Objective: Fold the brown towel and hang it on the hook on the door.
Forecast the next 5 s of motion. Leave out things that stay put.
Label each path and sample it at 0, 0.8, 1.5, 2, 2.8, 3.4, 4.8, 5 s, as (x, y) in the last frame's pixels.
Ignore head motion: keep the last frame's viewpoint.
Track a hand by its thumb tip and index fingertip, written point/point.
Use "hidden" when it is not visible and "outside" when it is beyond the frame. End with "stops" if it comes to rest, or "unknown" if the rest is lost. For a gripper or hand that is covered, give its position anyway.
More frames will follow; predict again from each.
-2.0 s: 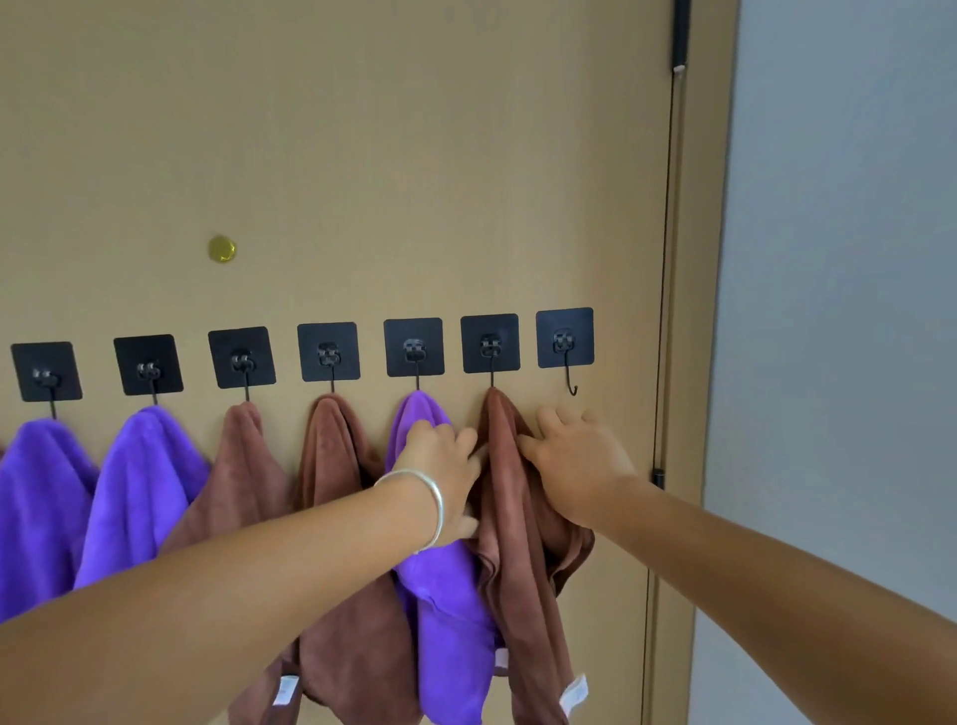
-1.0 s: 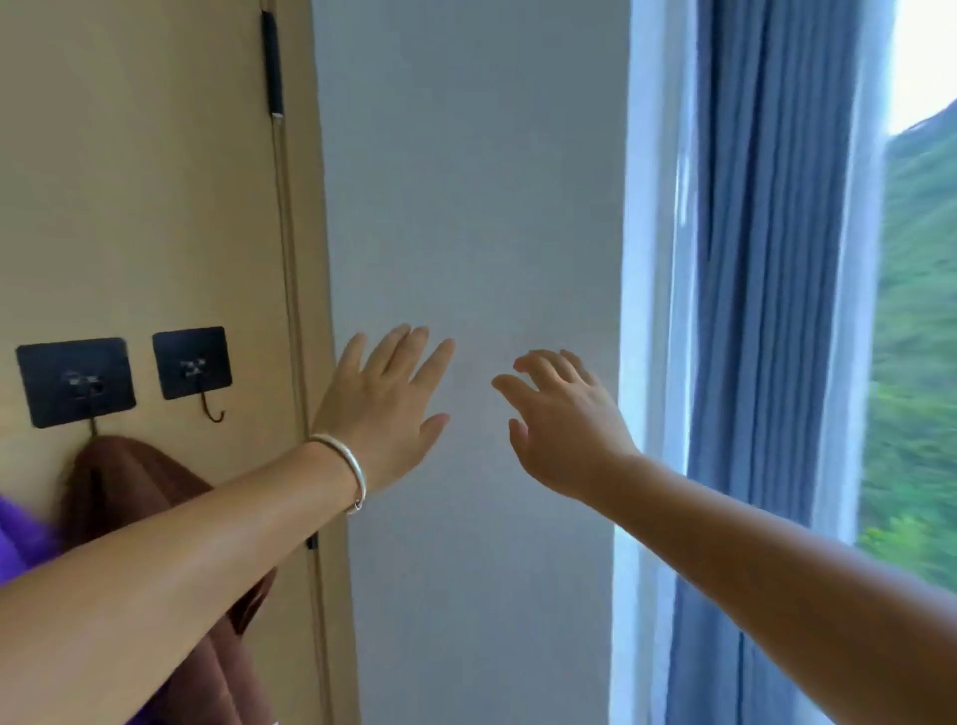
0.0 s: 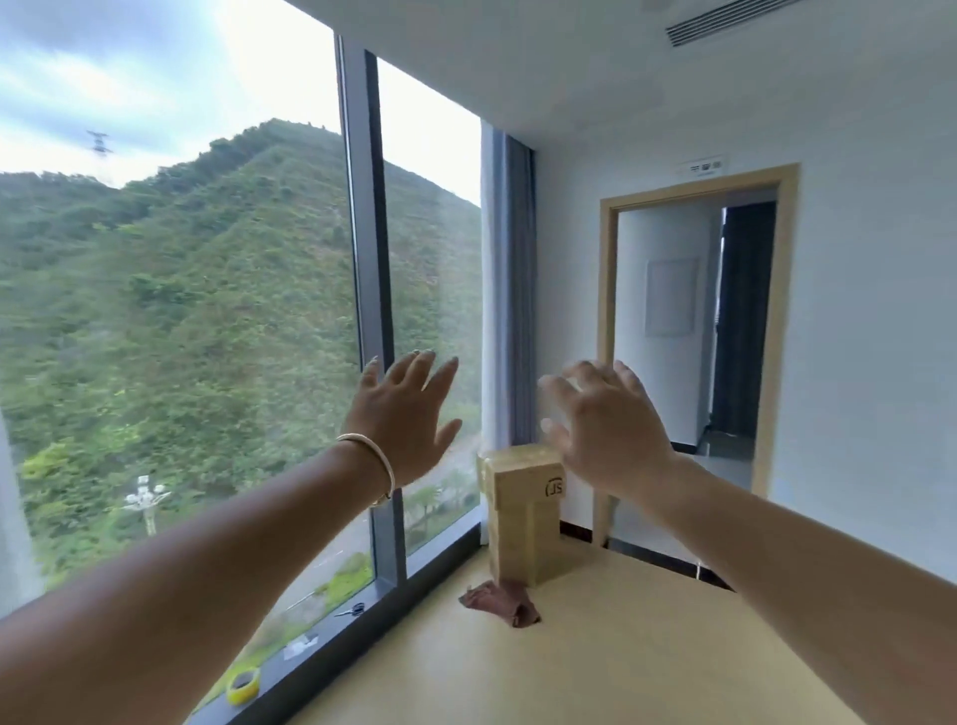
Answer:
left hand: (462, 414)/(454, 348) (728, 412)/(718, 366) (692, 365)/(688, 337) (710, 354)/(706, 332) (679, 346)/(675, 331) (585, 354)/(577, 342) (513, 513)/(499, 517) (522, 553)/(508, 559)
right hand: (545, 419)/(542, 379) (809, 414)/(815, 393) (740, 361)/(747, 349) (750, 350)/(756, 338) (700, 344)/(704, 335) (600, 350)/(597, 342) (520, 498)/(511, 499) (527, 534)/(519, 536)

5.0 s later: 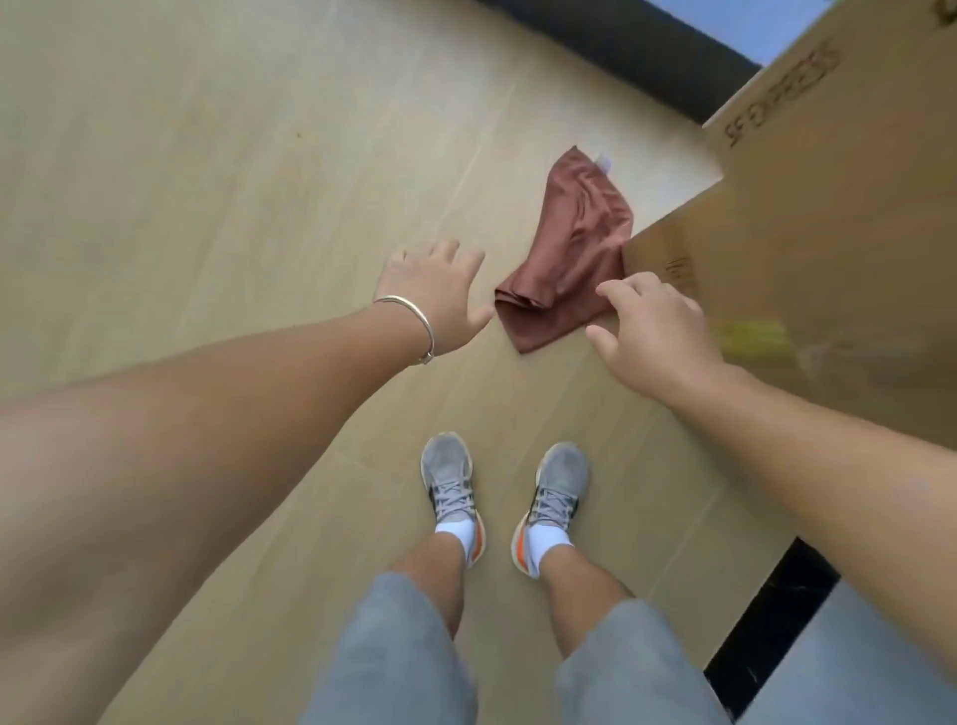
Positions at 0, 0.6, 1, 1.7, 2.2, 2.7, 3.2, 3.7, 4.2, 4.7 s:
brown towel: (570, 254) (567, 264) (555, 276) (306, 206) (323, 337) (323, 337) (333, 355) (210, 435) outside outside
left hand: (491, 301)/(476, 249) (563, 239)/(537, 224) (511, 252)/(497, 256) (97, 209)/(80, 225) (260, 462)/(251, 459) (320, 456)/(312, 451) (291, 373)/(279, 378) (125, 408)/(104, 414) outside outside
right hand: (590, 326)/(602, 287) (583, 223)/(595, 202) (567, 238)/(579, 229) (246, 208)/(264, 166) (380, 387)/(378, 381) (392, 391)/(394, 378) (293, 315)/(295, 308) (180, 374)/(120, 344) outside outside

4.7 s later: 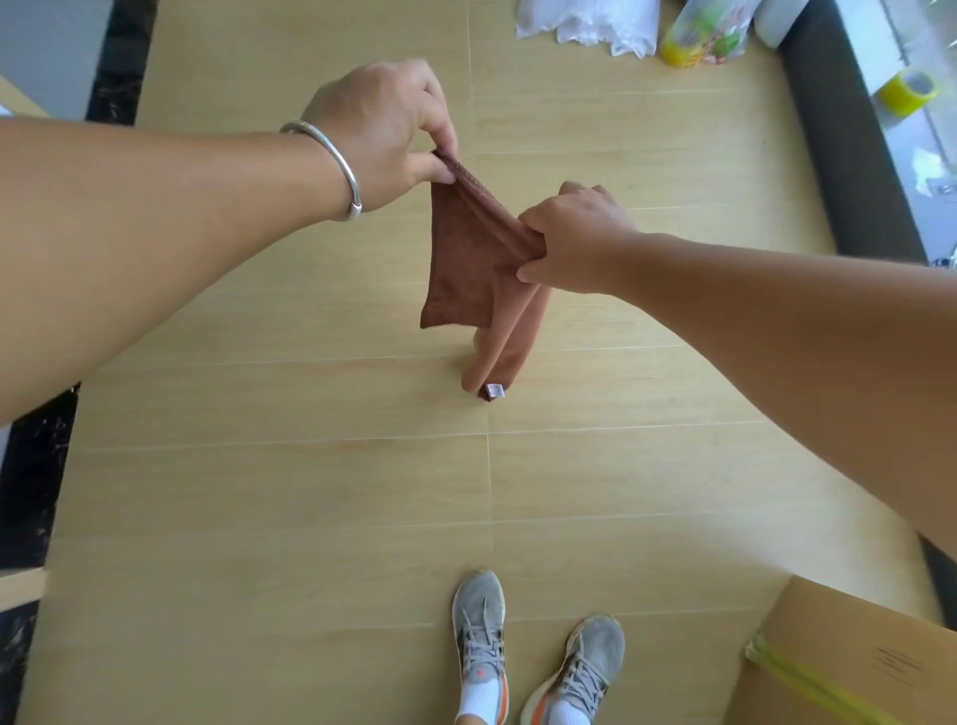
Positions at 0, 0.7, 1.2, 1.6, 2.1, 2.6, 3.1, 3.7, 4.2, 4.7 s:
brown towel: (490, 281) (504, 269) (525, 272) (551, 240) (513, 235) (495, 248) (503, 474) (501, 511) (488, 479) (485, 464)
left hand: (455, 165)/(451, 158) (520, 162)/(510, 158) (511, 205)/(505, 203) (445, 283)/(437, 286) (326, 208)/(324, 217) (257, 208)/(241, 215) (368, 604)/(374, 599) (403, 560)/(406, 559) (395, 414)/(391, 408) (468, 500)/(462, 466)
right hand: (525, 270)/(543, 260) (511, 220)/(505, 182) (533, 174)/(524, 174) (576, 115)/(571, 118) (651, 114)/(640, 116) (670, 173)/(657, 176) (651, 555)/(647, 553) (607, 532)/(607, 531) (541, 379)/(546, 373) (513, 490)/(506, 459)

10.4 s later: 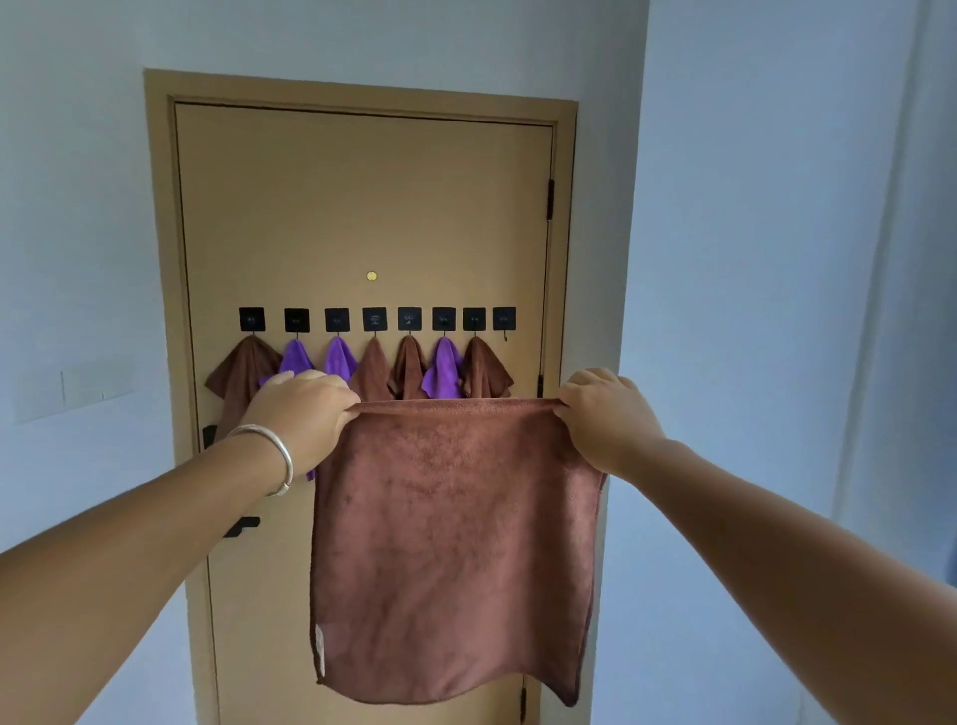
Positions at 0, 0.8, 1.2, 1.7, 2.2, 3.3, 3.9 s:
brown towel: (453, 546) (491, 388) (479, 371) (497, 358) (510, 371) (504, 360) (504, 360)
left hand: (352, 400)/(354, 416) (432, 369)/(453, 368) (461, 336)/(481, 331) (481, 336)/(489, 336) (505, 374)/(497, 366) (468, 383)/(471, 368) (440, 408)/(442, 391)
right hand: (556, 396)/(555, 403) (555, 348)/(557, 357) (533, 338)/(528, 346) (528, 341)/(522, 333) (516, 363)/(516, 360) (480, 351)/(477, 346) (464, 378)/(462, 366)

